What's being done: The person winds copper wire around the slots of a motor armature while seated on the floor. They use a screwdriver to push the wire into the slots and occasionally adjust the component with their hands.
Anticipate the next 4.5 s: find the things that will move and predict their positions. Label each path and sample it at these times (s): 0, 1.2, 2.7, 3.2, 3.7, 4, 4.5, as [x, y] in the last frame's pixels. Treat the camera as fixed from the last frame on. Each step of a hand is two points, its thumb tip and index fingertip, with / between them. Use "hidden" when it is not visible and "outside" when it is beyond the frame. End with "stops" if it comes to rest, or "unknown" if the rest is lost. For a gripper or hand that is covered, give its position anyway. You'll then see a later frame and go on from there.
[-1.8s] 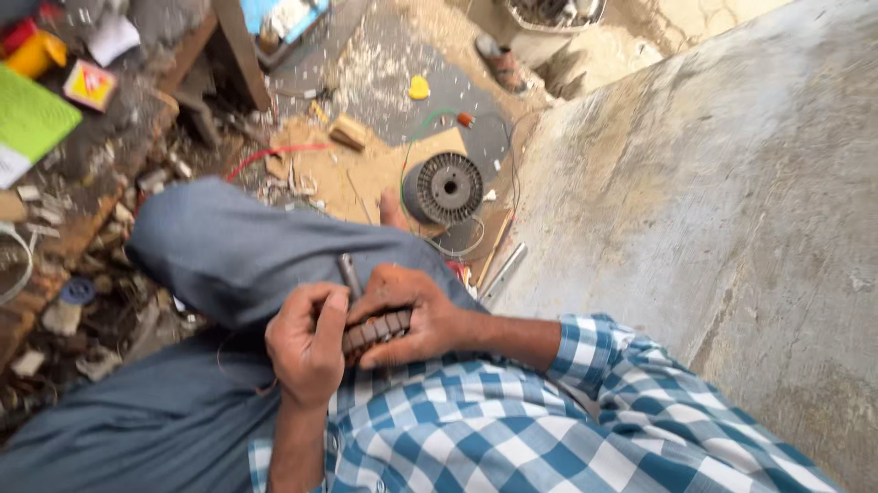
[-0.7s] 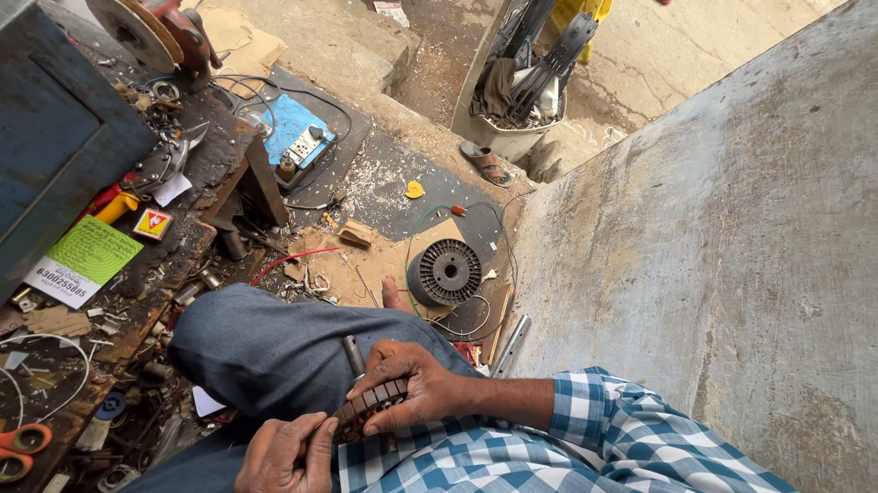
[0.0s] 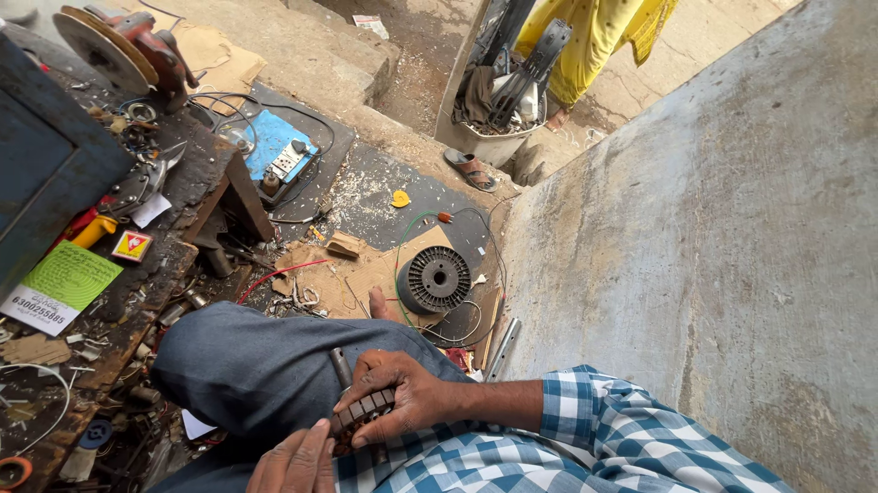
copper-wound motor armature with shaft: [364, 411] [370, 411] [372, 405] [372, 404] [372, 405] [379, 398] [390, 391]
thin copper wire strand: hidden [325, 424] hidden [341, 398] [343, 400] [343, 393] [364, 369]
left hand: [326, 440]/[320, 423] [331, 429]/[319, 428] [344, 427]/[333, 426] [335, 385]/[321, 397] [336, 393]/[324, 403] [338, 390]/[326, 396] [360, 369]/[354, 367]
right hand: [362, 447]/[339, 410] [380, 441]/[354, 399] [385, 428]/[362, 390] [384, 429]/[365, 389] [385, 427]/[368, 388] [399, 416]/[378, 381] [412, 404]/[388, 375]

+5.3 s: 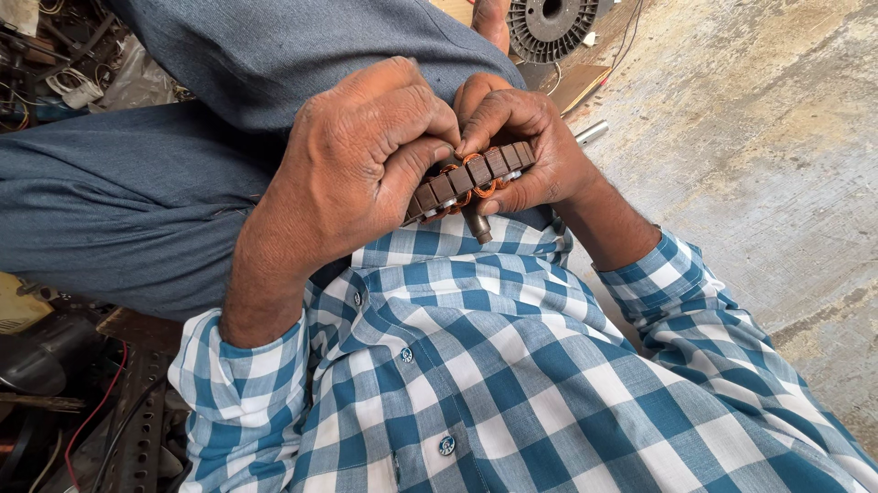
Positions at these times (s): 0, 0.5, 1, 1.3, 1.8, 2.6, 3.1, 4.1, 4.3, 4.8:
copper-wound motor armature with shaft: [464, 178] [444, 191] [419, 200] [411, 202] [411, 202] [419, 194] [420, 191] [439, 178] [437, 173] [420, 177]
thin copper wire strand: [456, 153] hidden hidden hidden hidden [395, 153] [405, 145] [402, 145] [389, 144] [346, 151]
left hand: [455, 137]/[444, 141] [397, 196]/[401, 184] [374, 241]/[361, 209] [374, 245]/[367, 241] [383, 237]/[374, 247] [390, 157]/[374, 149] [398, 148]/[381, 144] [395, 145]/[373, 136] [379, 145]/[360, 133] [332, 158]/[327, 146]
right hand: [483, 212]/[470, 158] [444, 232]/[423, 168] [411, 229]/[392, 176] [413, 234]/[390, 183] [410, 233]/[395, 176] [420, 229]/[411, 174] [424, 225]/[411, 174] [452, 205]/[437, 145] [445, 199]/[438, 140] [418, 200]/[425, 141]

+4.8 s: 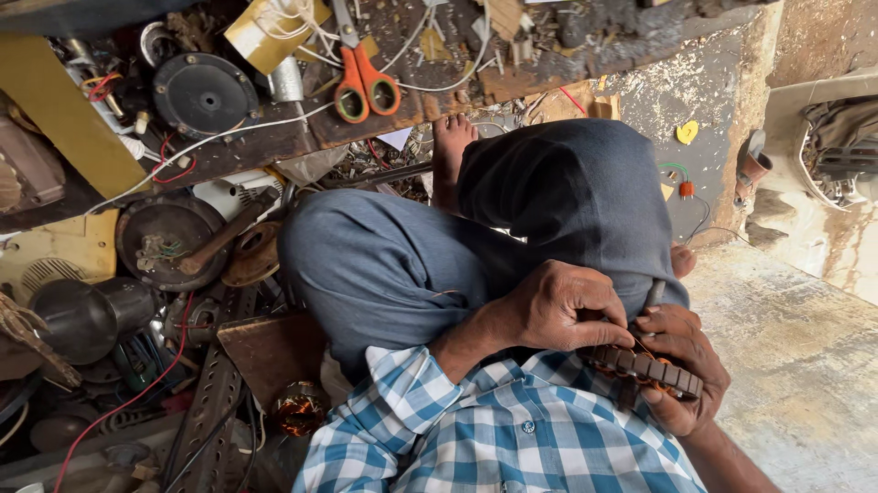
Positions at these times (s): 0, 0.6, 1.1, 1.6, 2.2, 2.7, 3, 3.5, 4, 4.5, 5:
copper-wound motor armature with shaft: [641, 368] [616, 368] [607, 364] [618, 364] [666, 384] [645, 375] [648, 373] [658, 381] [653, 384] [657, 384] [624, 421]
thin copper wire strand: [642, 346] [609, 341] [603, 340] [610, 339] [615, 336] [620, 333] [623, 331] [640, 350] [619, 341] [632, 345] hidden
left hand: [627, 345]/[617, 331] [601, 335]/[592, 321] [590, 329]/[581, 314] [588, 329]/[579, 317] [642, 409]/[657, 399] [619, 389]/[638, 392] [632, 389]/[647, 393] [635, 390]/[670, 402] [645, 403]/[671, 410] [630, 390]/[639, 370] [607, 459]/[616, 453]
right hand: [646, 388]/[644, 343] [614, 385]/[624, 339] [609, 381]/[615, 337] [625, 387]/[622, 336] [656, 399]/[643, 346] [628, 387]/[636, 351] [631, 385]/[641, 352] [663, 412]/[660, 361] [652, 405]/[651, 368] [660, 407]/[660, 372] [639, 446]/[645, 422]

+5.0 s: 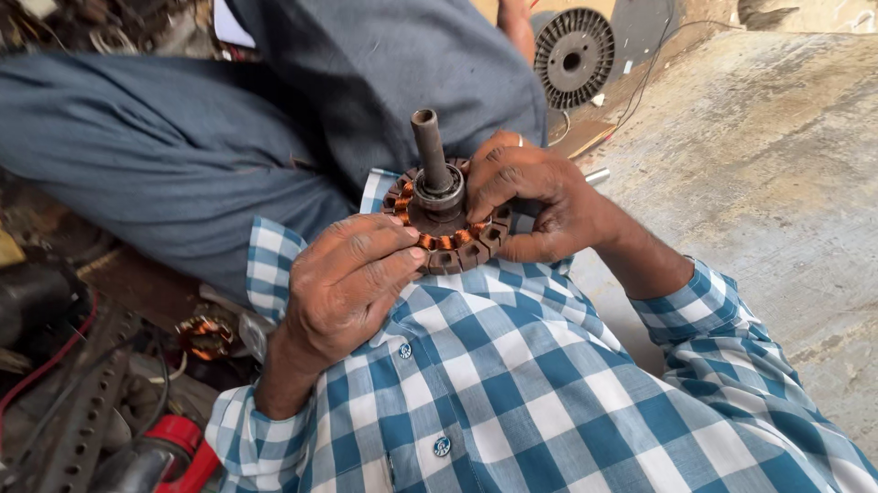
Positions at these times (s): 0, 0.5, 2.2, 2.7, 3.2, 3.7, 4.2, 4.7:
blue-handled screwdriver: hidden hidden hidden [329, 363] [356, 363] [395, 374] [361, 348] [375, 332]
left hand: [427, 267]/[420, 251] [414, 252]/[408, 238] unknown
right hand: [490, 249]/[481, 216] [481, 263]/[481, 226] [494, 249]/[474, 205] [487, 258]/[472, 218] [476, 265]/[464, 227] [478, 259]/[468, 221] [477, 265]/[466, 225] [475, 264]/[462, 225]

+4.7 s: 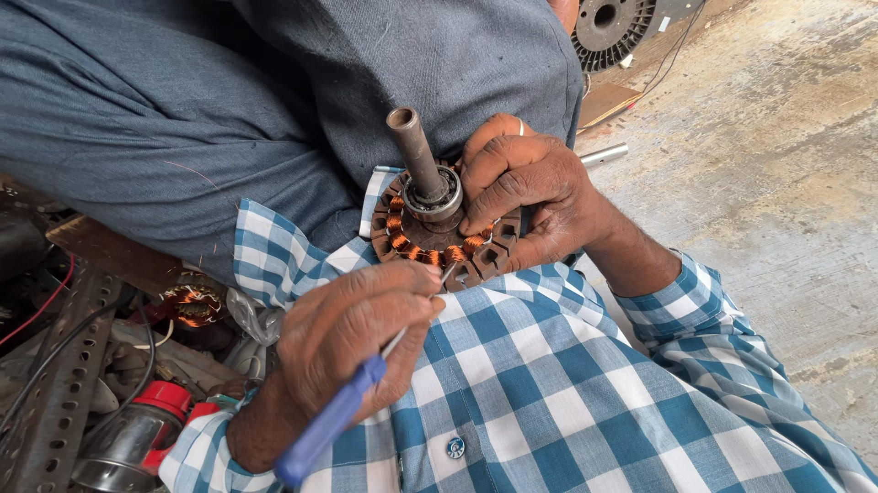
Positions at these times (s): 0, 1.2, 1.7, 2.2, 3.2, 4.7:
copper-wound motor armature with shaft: [442, 226] [445, 223] [440, 221] [441, 217] [450, 208] [449, 211]
blue-handled screwdriver: [373, 367] [330, 171] [346, 390] [394, 416] [382, 392] [414, 251]
thin copper wire strand: hidden hidden [428, 229] [429, 219] [426, 190] hidden
left hand: [448, 302]/[424, 296] [397, 213]/[390, 202] [429, 323]/[397, 321] [438, 323]/[427, 324] [443, 303]/[422, 309] [395, 252]/[412, 243]
right hand: [484, 274]/[474, 232] [505, 275]/[479, 226] [492, 278]/[476, 226] [490, 273]/[475, 222] [504, 263]/[486, 205] [496, 264]/[481, 211]

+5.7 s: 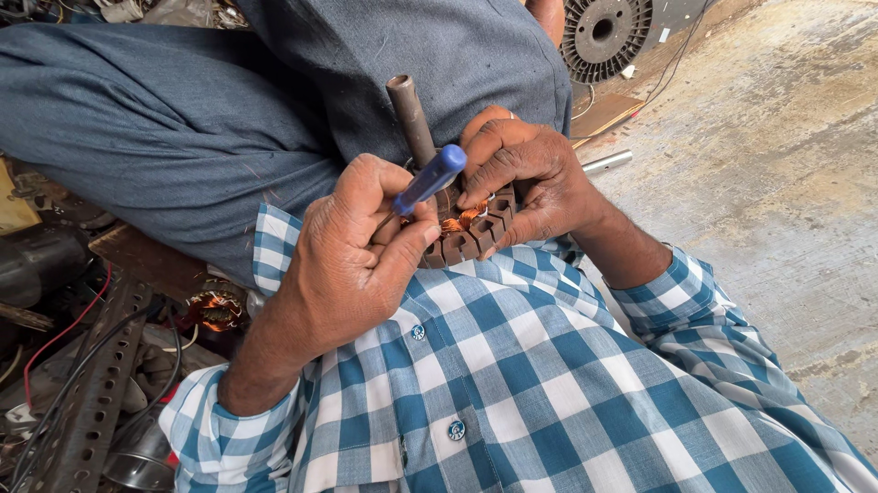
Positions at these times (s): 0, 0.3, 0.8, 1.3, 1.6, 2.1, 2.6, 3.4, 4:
blue-handled screwdriver: [410, 200] [376, 192] [375, 192] [348, 205] hidden hidden hidden [438, 252] [438, 233]
thin copper wire strand: [442, 230] [420, 228] [434, 237] [420, 254] [395, 260] [387, 262] [386, 207] [383, 100] [388, 100]
left hand: [431, 219]/[414, 202] [416, 214]/[396, 201] [421, 236]/[394, 215] [407, 266]/[388, 239] [96, 478]/[53, 440] outside unknown

